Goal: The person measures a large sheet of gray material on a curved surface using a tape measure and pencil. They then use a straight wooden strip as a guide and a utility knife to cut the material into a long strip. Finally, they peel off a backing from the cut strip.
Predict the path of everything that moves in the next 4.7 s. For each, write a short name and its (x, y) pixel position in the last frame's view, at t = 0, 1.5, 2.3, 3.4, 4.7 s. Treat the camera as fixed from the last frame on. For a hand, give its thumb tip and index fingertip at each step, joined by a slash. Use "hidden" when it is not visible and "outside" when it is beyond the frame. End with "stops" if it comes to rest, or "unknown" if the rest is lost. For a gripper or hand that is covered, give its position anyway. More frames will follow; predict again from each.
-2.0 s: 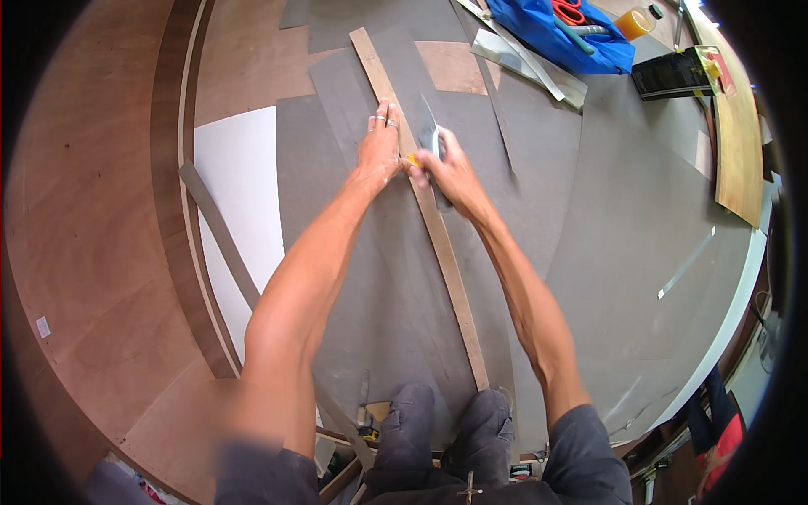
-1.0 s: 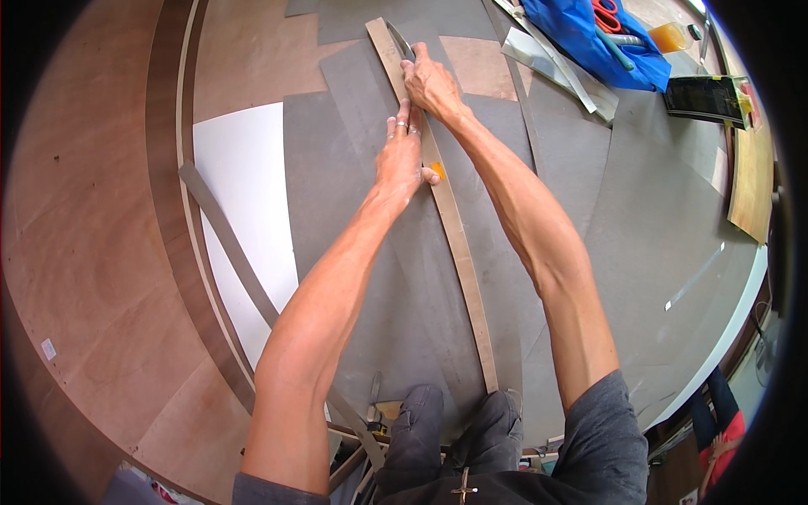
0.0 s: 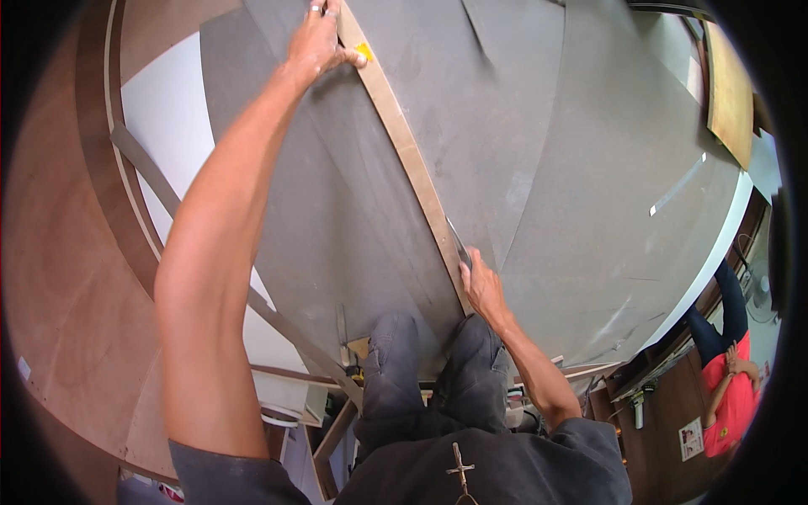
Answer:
knife with gray handle: (462, 250) outside (397, 21) outside outside
right hand: (463, 266)/(468, 251) outside (409, 43)/(407, 14) outside outside

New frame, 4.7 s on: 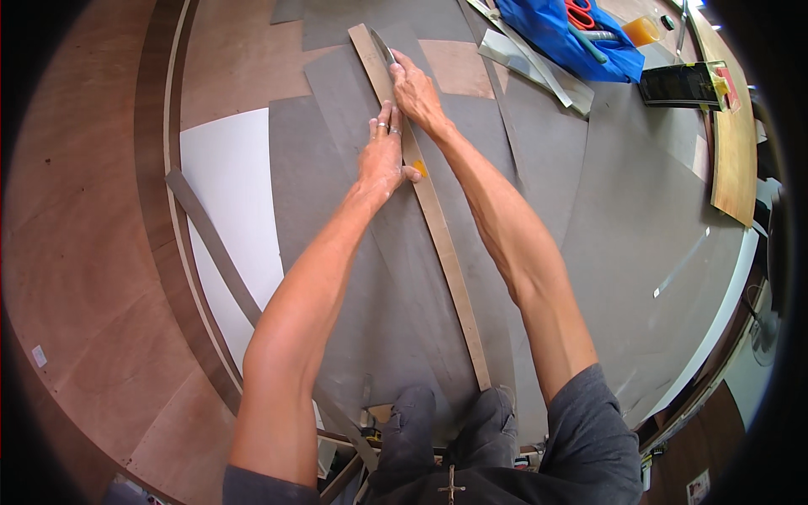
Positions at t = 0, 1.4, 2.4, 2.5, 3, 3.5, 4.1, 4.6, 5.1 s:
knife with gray handle: (389, 57) (459, 165) (399, 73) (425, 145) (477, 264) (388, 61) (384, 57) (474, 295) (454, 137)
right hand: (394, 64)/(394, 50) (464, 186)/(462, 162) (404, 82)/(403, 70) (433, 161)/(429, 142) (484, 286)/(486, 260) (393, 68)/(394, 59) (387, 62)/(389, 50) (479, 310)/(479, 286) (461, 155)/(460, 134)

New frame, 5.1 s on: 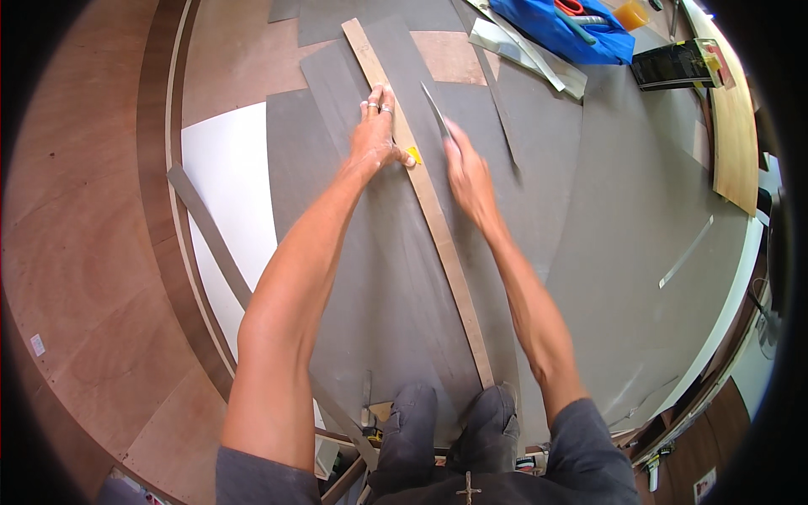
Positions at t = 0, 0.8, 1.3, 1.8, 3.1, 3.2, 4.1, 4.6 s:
knife with gray handle: (443, 124) (376, 50) (481, 329) (406, 79) (465, 277) (478, 314) (546, 201) (546, 201)
right hand: (450, 141)/(449, 121) (378, 55)/(382, 47) (484, 341)/(485, 321) (414, 94)/(413, 79) (469, 293)/(470, 271) (481, 329)/(481, 310) (399, 51)/(419, 41) (394, 53)/(403, 48)

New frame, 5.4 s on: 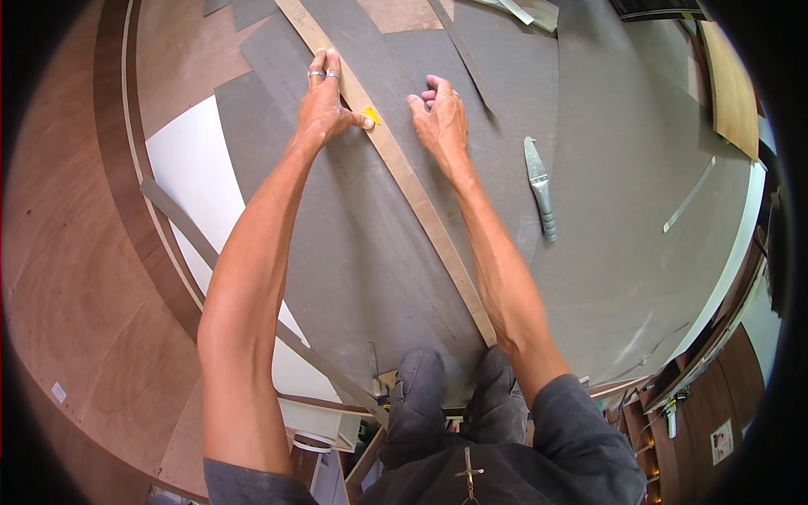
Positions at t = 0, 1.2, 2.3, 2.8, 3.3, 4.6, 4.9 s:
knife with gray handle: (539, 187) (424, 153) (390, 117) (510, 302) (577, 209) stops
right hand: (414, 99)/(432, 79) (428, 170)/(432, 147) (397, 135)/(402, 120) (509, 312)/(514, 293) (464, 202)/(481, 177) (404, 106)/(418, 102) (436, 113)/(448, 96)

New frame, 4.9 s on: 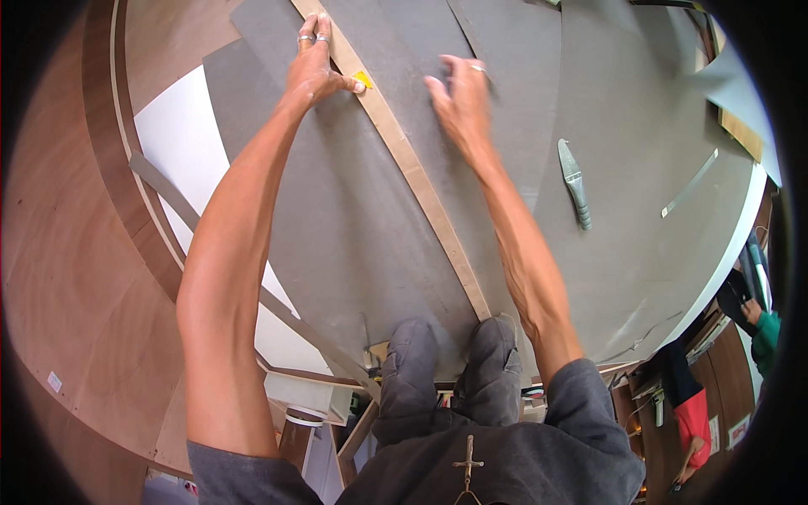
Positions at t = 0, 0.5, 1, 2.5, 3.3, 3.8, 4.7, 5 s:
knife with gray handle: (574, 183) (574, 180) (370, 61) (552, 205) (561, 153) stops
right hand: (432, 79)/(444, 62) (567, 195)/(580, 184) (372, 70)/(382, 65) (553, 215)/(561, 207) (410, 77)/(419, 78) (409, 78)/(418, 75) (389, 60)/(401, 52) (475, 106)/(489, 87)

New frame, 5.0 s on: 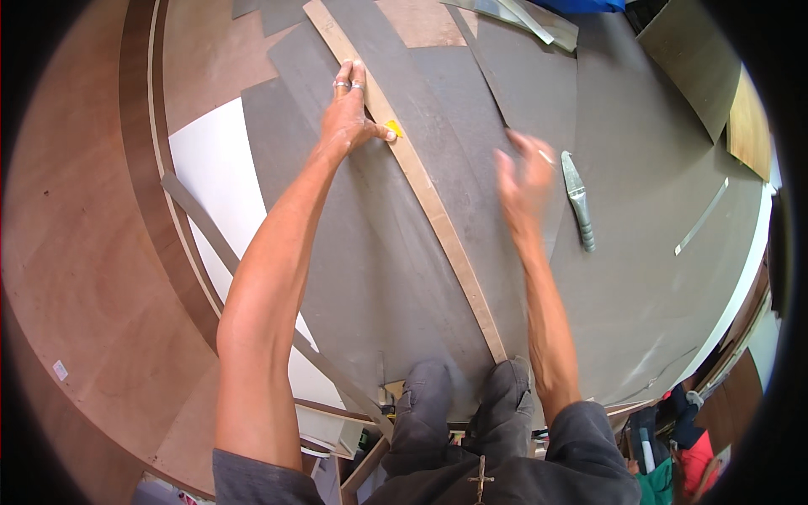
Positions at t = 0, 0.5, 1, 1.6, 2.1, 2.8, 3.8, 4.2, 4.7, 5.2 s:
knife with gray handle: (577, 199) (554, 193) (403, 102) (437, 151) (483, 260) (567, 207) stops
left hand: (390, 140)/(355, 64) (391, 136)/(354, 59) (396, 134)/(358, 59) (395, 131)/(359, 57) (401, 133)/(365, 59) (395, 128)/(357, 54) (395, 130)/(357, 56) (392, 134)/(355, 58) (390, 137)/(349, 58) (399, 102)/(349, 54)
right hand: (502, 156)/(515, 138) (548, 201)/(555, 188) (406, 111)/(416, 109) (445, 170)/(449, 164) (483, 278)/(490, 265) (442, 124)/(463, 109) (441, 130)/(449, 129) (441, 120)/(448, 122) (439, 115)/(447, 116) (439, 107)/(446, 106)

